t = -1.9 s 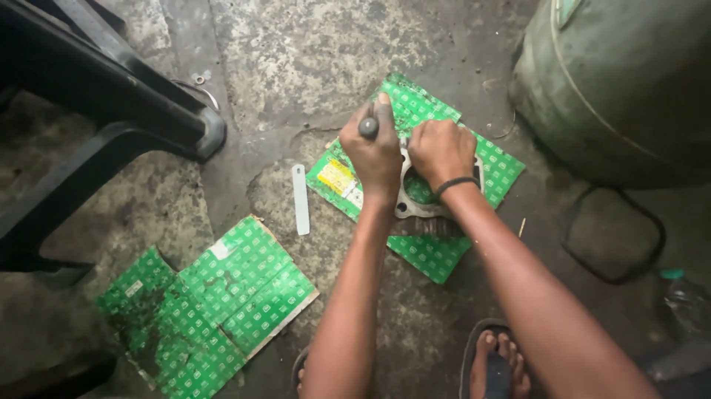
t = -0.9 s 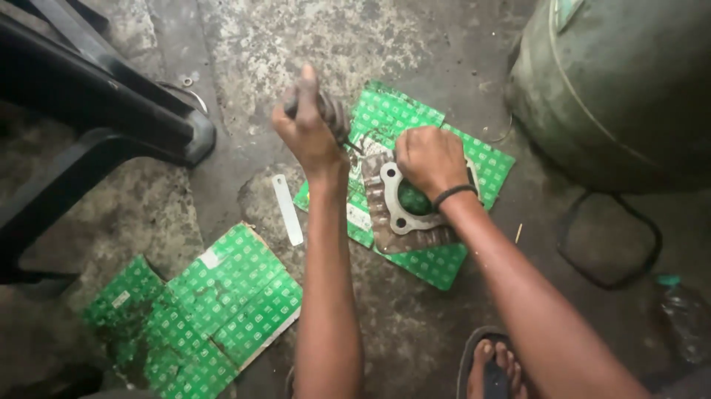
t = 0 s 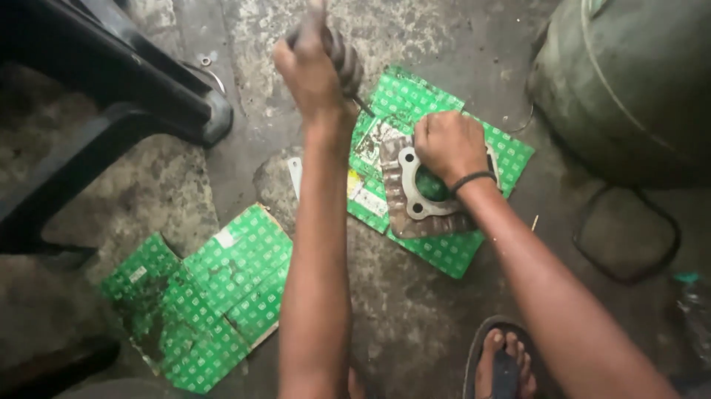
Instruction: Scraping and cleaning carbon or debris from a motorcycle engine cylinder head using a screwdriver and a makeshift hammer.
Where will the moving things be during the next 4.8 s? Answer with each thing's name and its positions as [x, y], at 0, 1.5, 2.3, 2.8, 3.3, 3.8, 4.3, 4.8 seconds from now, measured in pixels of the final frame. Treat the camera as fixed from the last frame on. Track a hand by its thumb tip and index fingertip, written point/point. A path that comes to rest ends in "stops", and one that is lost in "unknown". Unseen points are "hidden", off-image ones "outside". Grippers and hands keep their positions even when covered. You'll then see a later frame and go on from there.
black-handled screwdriver: [331, 73] [374, 82] [397, 85] [383, 98] [337, 94] [378, 108] [352, 145] [360, 188]
finned metal engine cylinder: [435, 181] [436, 181] [446, 185] [443, 184] [438, 187] [442, 187] [446, 193] [448, 190]
left hand: [332, 29]/[336, 70] [389, 36]/[389, 68] [405, 60]/[399, 64] [394, 56]/[394, 89] [364, 52]/[374, 100] [401, 82]/[399, 114] [362, 104]/[370, 136] [365, 162]/[358, 163]
right hand: [422, 122]/[429, 137] [419, 127]/[429, 140] [417, 126]/[427, 138] [420, 134]/[432, 146] [414, 135]/[425, 143] [413, 139]/[426, 148] stops

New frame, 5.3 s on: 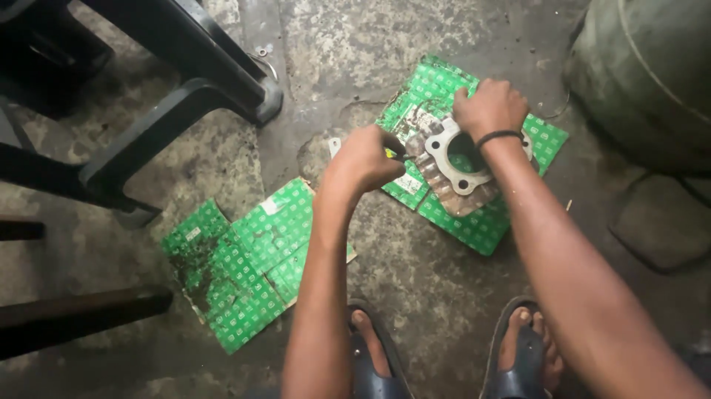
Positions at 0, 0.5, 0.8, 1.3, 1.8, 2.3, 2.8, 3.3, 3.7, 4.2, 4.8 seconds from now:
black-handled screwdriver: [396, 152] [403, 148] [407, 146] hidden hidden hidden [392, 218] stops
flat steel blade: [336, 150] [336, 150] [336, 150] [336, 150] [336, 150] [336, 150] [340, 159] [367, 139] [396, 118] [387, 124] [388, 116]
left hand: [390, 167]/[398, 149] [394, 168]/[405, 157] [410, 154]/[410, 151] [420, 171]/[426, 153] [387, 168]/[390, 157] [412, 187]/[419, 159] [360, 174]/[352, 174] [337, 165]/[328, 160] [382, 106]/[377, 97] [336, 91]/[370, 98] [340, 84]/[371, 104]
right hand: [462, 88]/[481, 96] [448, 97]/[469, 100] [450, 93]/[470, 98] [443, 99]/[466, 96] [445, 89]/[468, 92] [439, 88]/[462, 90] [442, 89]/[459, 93] [448, 93]/[471, 99] stops

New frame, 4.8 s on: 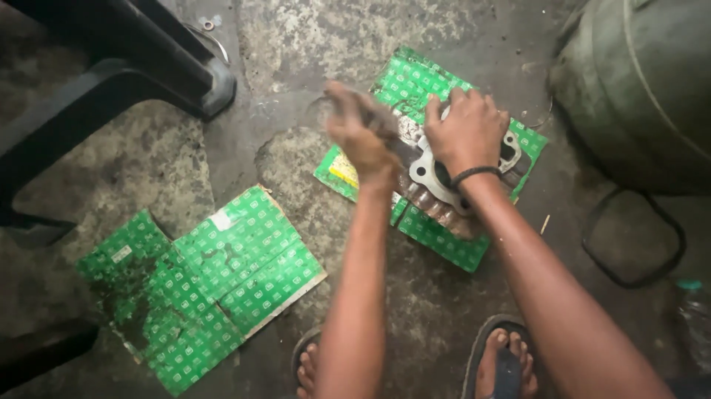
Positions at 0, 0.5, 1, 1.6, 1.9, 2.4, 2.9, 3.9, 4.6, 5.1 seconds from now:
flat steel blade: [372, 131] [361, 113] [363, 137] [360, 146] [348, 139] [380, 141] [334, 130] [346, 144] [405, 185] [409, 190]
finned metal engine cylinder: [461, 173] [461, 170] [461, 169] [464, 175] [460, 173] [461, 168] [468, 166] [467, 171] [472, 163] [461, 164]
green cardboard sheet with yellow label: [435, 161] [435, 161] [435, 161] [435, 161] [435, 161] [435, 161] [435, 161] [435, 161] [456, 165] [449, 164]
left hand: [314, 91]/[353, 116] [309, 78]/[346, 107] [334, 76]/[369, 81] [302, 100]/[325, 123] [290, 102]/[314, 129] [310, 105]/[331, 130] [275, 101]/[295, 132] [285, 104]/[309, 125] [384, 170]/[380, 160] [375, 192]/[375, 186]

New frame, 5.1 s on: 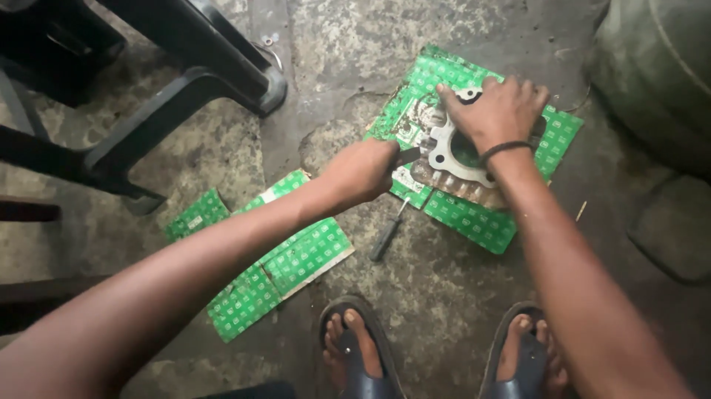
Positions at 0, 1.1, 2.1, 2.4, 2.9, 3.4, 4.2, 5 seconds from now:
flat steel blade: [400, 158] [403, 163] [402, 157] [402, 155] hidden hidden [374, 160] [387, 188]
green cardboard sheet with yellow label: [469, 150] [453, 154] stops
left hand: [385, 170]/[386, 165] [405, 166]/[396, 171] [403, 173]/[402, 166] [404, 164]/[396, 162] [401, 173]/[394, 173] [401, 168]/[397, 163] [392, 165]/[392, 159] [406, 168]/[405, 177]
right hand: [441, 90]/[488, 90] [469, 70]/[482, 94] [478, 73]/[481, 92] [478, 76]/[485, 96] [473, 74]/[494, 94] [478, 79]/[492, 97] [481, 79]/[494, 98] [444, 100]/[483, 95]

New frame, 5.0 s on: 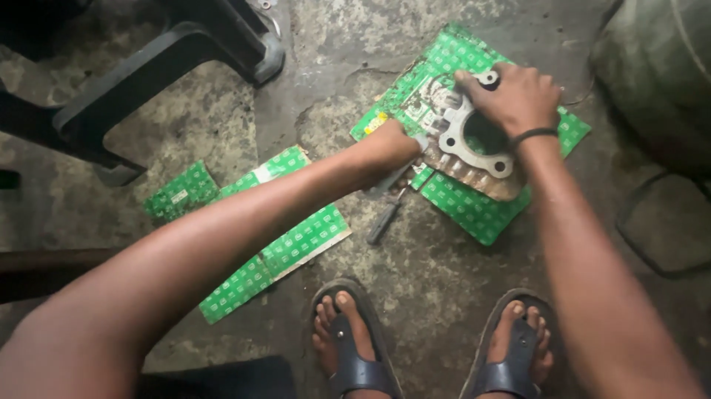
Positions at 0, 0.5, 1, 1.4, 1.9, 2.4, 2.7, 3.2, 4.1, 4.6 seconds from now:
flat steel blade: [398, 168] [402, 182] [405, 155] [408, 132] hidden hidden hidden [410, 119] [415, 109] [395, 124]
finned metal engine cylinder: [487, 135] [486, 135] [483, 137] [479, 137] [477, 133] [479, 136] [483, 130] [477, 133] stops
left hand: [419, 148]/[418, 158] [432, 145]/[425, 151] [410, 106]/[405, 102] [406, 140]/[396, 145] [414, 145]/[411, 144] [416, 140]/[412, 137] [375, 106]/[373, 109] [401, 129]/[401, 123] [414, 120]/[409, 108] [425, 126]/[417, 106]
right hand: [462, 80]/[499, 78] [449, 103]/[494, 88] [456, 94]/[493, 82] [453, 92]/[493, 78] [459, 85]/[500, 84] [459, 85]/[500, 80] [469, 79]/[508, 86] [469, 77]/[508, 85] [474, 75]/[515, 85] [478, 74]/[517, 87]

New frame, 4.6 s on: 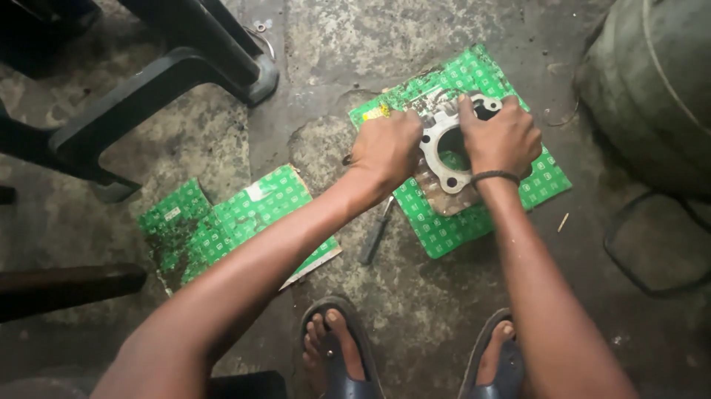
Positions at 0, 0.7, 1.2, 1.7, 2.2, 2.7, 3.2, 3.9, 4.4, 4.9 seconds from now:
flat steel blade: [384, 146] [379, 114] [372, 121] [373, 122] [375, 118] [370, 117] [382, 115] [399, 113] [369, 140] [360, 133]
left hand: [414, 148]/[406, 129] [402, 105]/[400, 99] [402, 120]/[398, 122] [398, 119]/[390, 115] [407, 122]/[404, 119] [387, 110]/[383, 106] [393, 119]/[388, 120] [412, 116]/[400, 111] [397, 123]/[390, 133] [389, 134]/[382, 139]
right hand: [462, 99]/[501, 110] [459, 97]/[498, 106] [457, 98]/[479, 92] [460, 97]/[486, 97] [461, 99]/[485, 96] [461, 97]/[486, 98] [456, 98]/[483, 99] [460, 99]/[483, 104] [458, 101]/[481, 105] [452, 99]/[476, 105]

